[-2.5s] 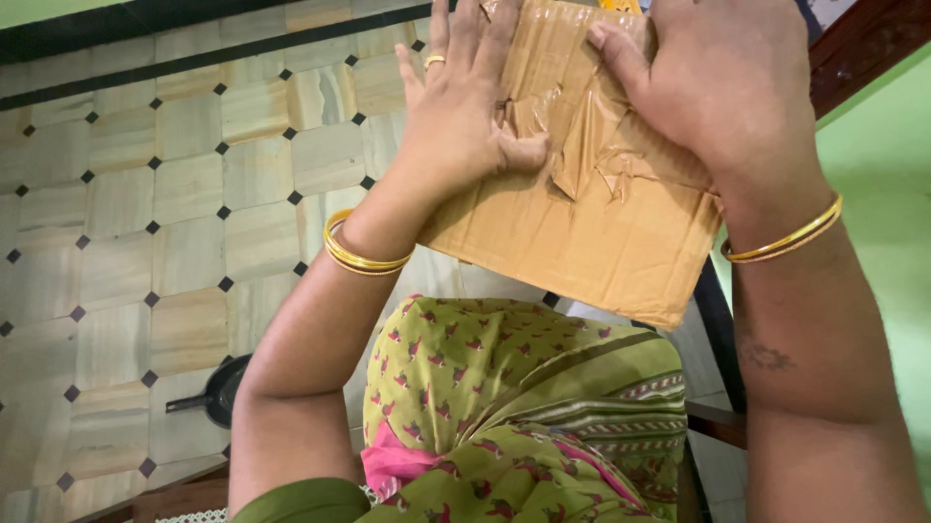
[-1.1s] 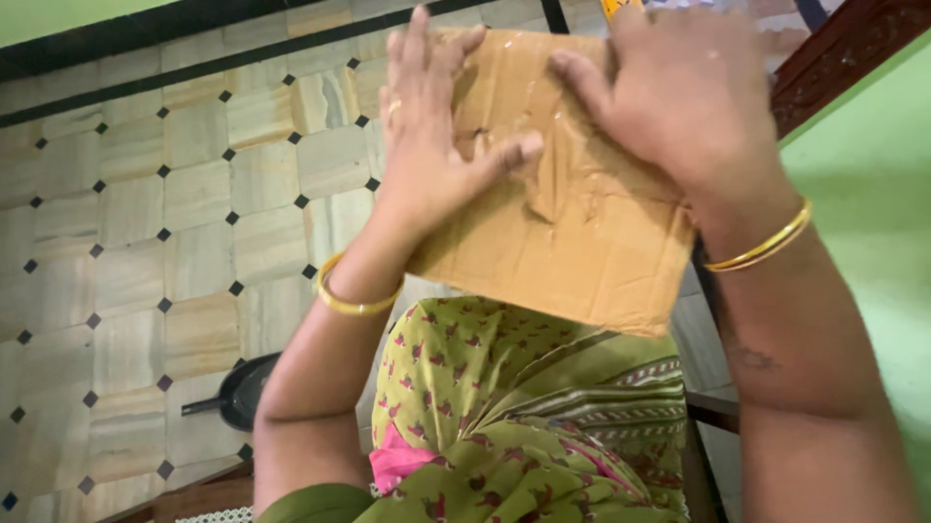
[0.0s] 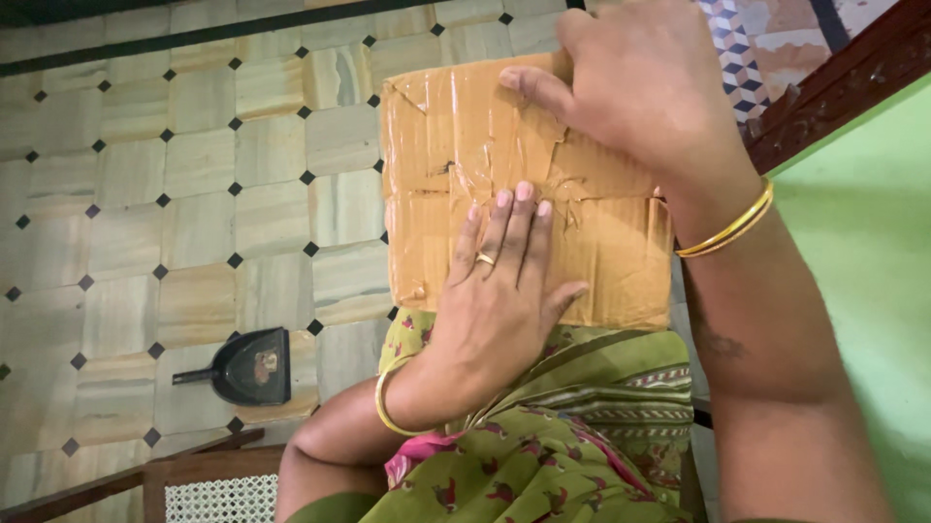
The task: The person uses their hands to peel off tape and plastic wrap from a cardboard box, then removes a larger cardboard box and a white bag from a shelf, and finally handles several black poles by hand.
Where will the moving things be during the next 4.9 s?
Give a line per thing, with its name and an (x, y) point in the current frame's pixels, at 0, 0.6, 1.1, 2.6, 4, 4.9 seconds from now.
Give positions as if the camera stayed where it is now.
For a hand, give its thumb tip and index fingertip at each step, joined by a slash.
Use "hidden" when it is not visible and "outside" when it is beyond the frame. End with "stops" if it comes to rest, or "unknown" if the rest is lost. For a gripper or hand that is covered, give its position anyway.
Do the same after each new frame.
taped brown cardboard box: (527, 192) (524, 196) (530, 184) (543, 175) (583, 156) (633, 175)
left hand: (578, 286)/(539, 204) (517, 305)/(512, 268) (521, 179)/(518, 164) (620, 305)/(566, 153) (537, 170)/(505, 1) (575, 154)/(566, 34)
right hand: (510, 81)/(590, 60) (507, 80)/(584, 66) (532, 56)/(597, 42) (562, 12)/(596, 13) outside (689, 13)/(704, 16)

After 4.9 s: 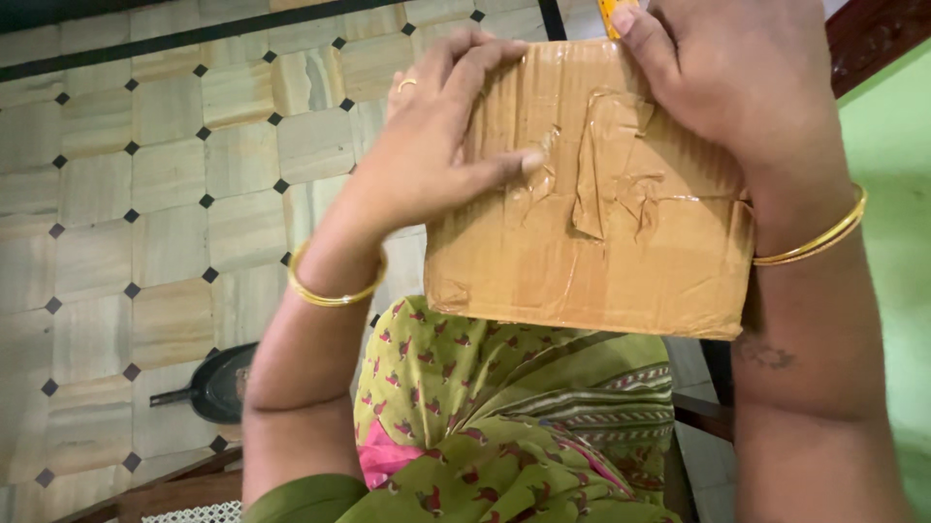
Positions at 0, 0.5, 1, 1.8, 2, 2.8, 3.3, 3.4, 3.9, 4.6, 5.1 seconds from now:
taped brown cardboard box: (594, 189) (595, 188) (597, 185) (507, 167) (442, 171) (403, 208) (422, 220) (420, 213) (412, 211) stops
left hand: (532, 170)/(515, 47) (545, 192)/(517, 32) (563, 177)/(521, 36) (551, 247)/(533, 118) (532, 223)/(491, 103) (422, 258)/(377, 157) (463, 285)/(435, 174) (457, 279)/(431, 169) (450, 261)/(411, 155) (453, 260)/(407, 156) unknown

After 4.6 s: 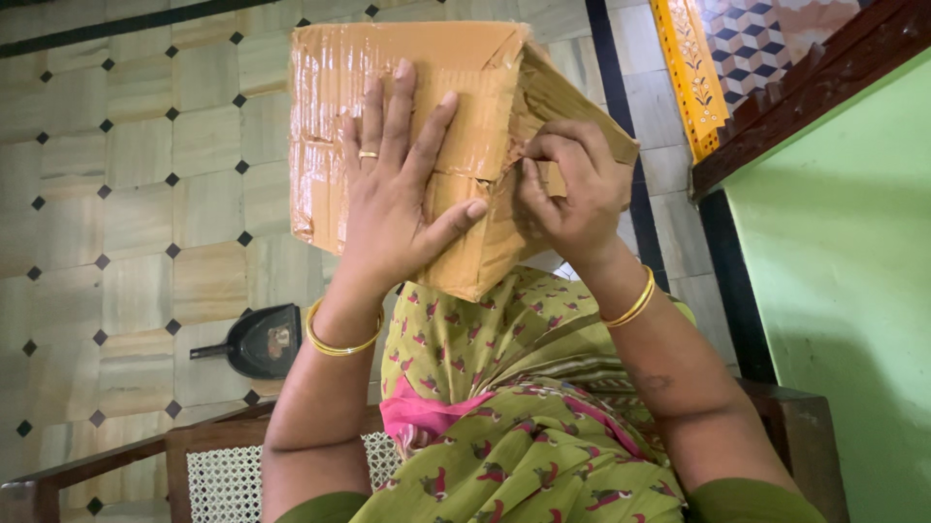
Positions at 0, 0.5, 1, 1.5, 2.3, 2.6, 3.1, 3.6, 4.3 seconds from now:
taped brown cardboard box: (444, 157) (448, 157) (453, 157) (454, 158) (455, 161) (457, 169) (472, 151) (490, 146) (507, 98)
small piece of packing tape: (516, 157) (526, 157) (538, 160) (539, 153) (544, 155) (575, 130) (600, 127) (665, 118) hidden
right hand: (527, 161)/(534, 147) (527, 170)/(536, 146) (543, 161)/(548, 151) (538, 180)/(549, 145) (563, 153)/(560, 144) (601, 127)/(591, 115) (609, 160)/(636, 97) (678, 121)/(684, 118) (785, 8)/outside

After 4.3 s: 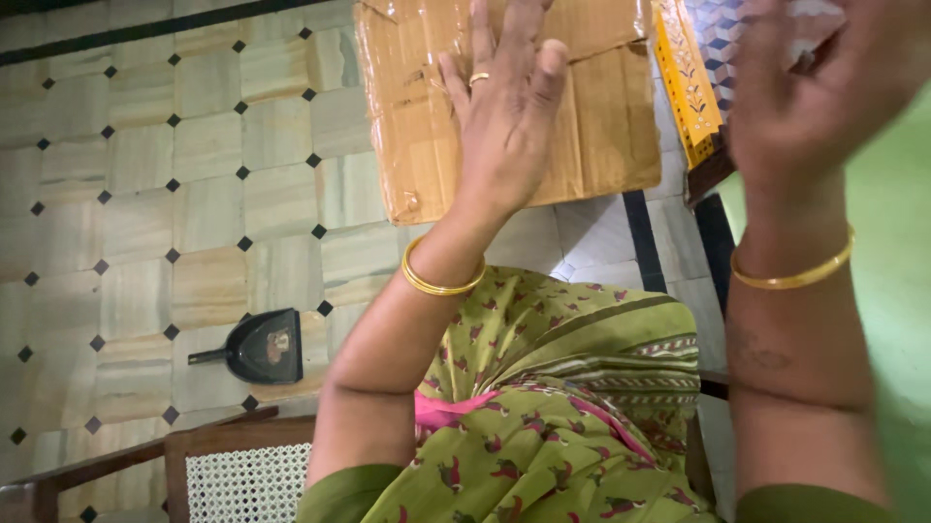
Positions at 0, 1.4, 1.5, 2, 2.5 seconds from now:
taped brown cardboard box: (512, 94) (614, 117) (627, 124) (617, 111) (612, 80)
small piece of packing tape: hidden (672, 125) (674, 122) (693, 112) (640, 82)
left hand: (559, 58)/outside (657, 151)/(681, 83) (660, 165)/(687, 78) (668, 198)/(662, 9) (568, 41)/outside
right hand: (778, 6)/outside (678, 197)/(696, 137) (689, 160)/(694, 108) (771, 85)/(760, 46) (680, 49)/outside

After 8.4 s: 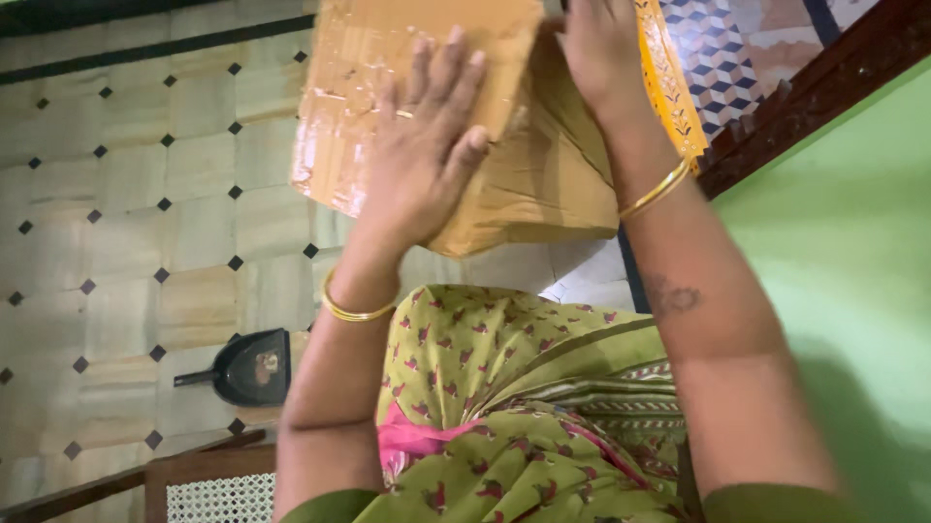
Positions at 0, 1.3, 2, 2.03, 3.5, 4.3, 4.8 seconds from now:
taped brown cardboard box: (458, 116) (450, 128) (464, 138) (464, 139) (503, 128) (508, 131) (512, 128)
long strip of brown packing tape: (516, 157) (493, 156) (535, 174) (535, 174) (570, 208) (603, 216) (610, 225)
left hand: (489, 130)/(478, 53) (467, 143)/(441, 63) (526, 178)/(509, 86) (525, 175)/(510, 84) (577, 172)/(570, 75) (579, 173)/(583, 82) (580, 174)/(587, 79)
right hand: outside (515, 175)/(513, 167) (546, 169)/(552, 151) (549, 171)/(554, 156) (583, 211)/(602, 188) (634, 245)/(627, 236) (649, 260)/(641, 254)

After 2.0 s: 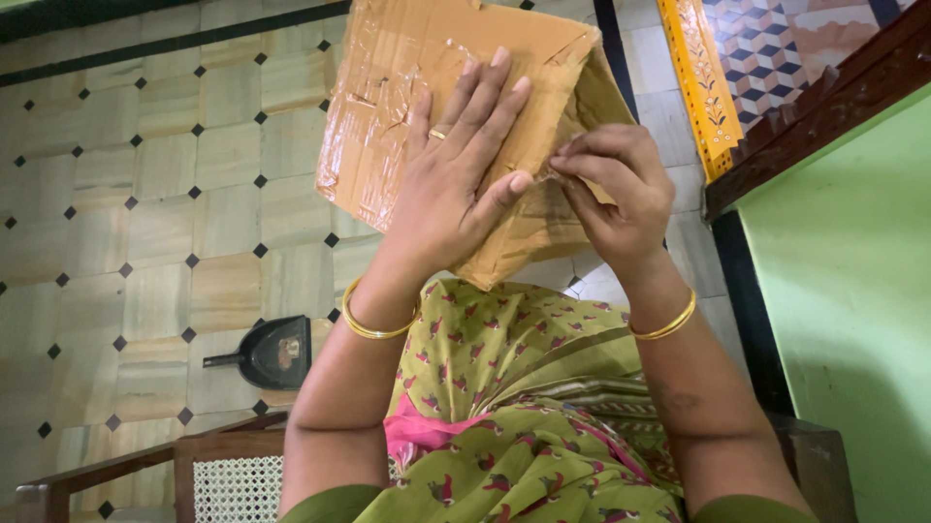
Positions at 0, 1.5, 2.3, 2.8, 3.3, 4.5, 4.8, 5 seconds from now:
taped brown cardboard box: (473, 138) (513, 127) (519, 130) (522, 127) (517, 117) (594, 112) (653, 129) (641, 124)
long strip of brown packing tape: (547, 174) (581, 211) (619, 218) (627, 228) (635, 225) (835, 190) (628, 97) (656, 91)
left hand: (535, 177)/(521, 81) (589, 173)/(585, 71) (591, 175)/(599, 78) (593, 175)/(603, 75) (590, 149)/(597, 50) (462, 43)/outside (455, 107)/(489, 6) (459, 96)/outside
right hand: (562, 171)/(566, 156) (596, 214)/(615, 192) (651, 249)/(643, 240) (667, 265)/(658, 259) (688, 275)/(678, 271) (906, 143)/(909, 139) (816, 22)/(813, 20) outside

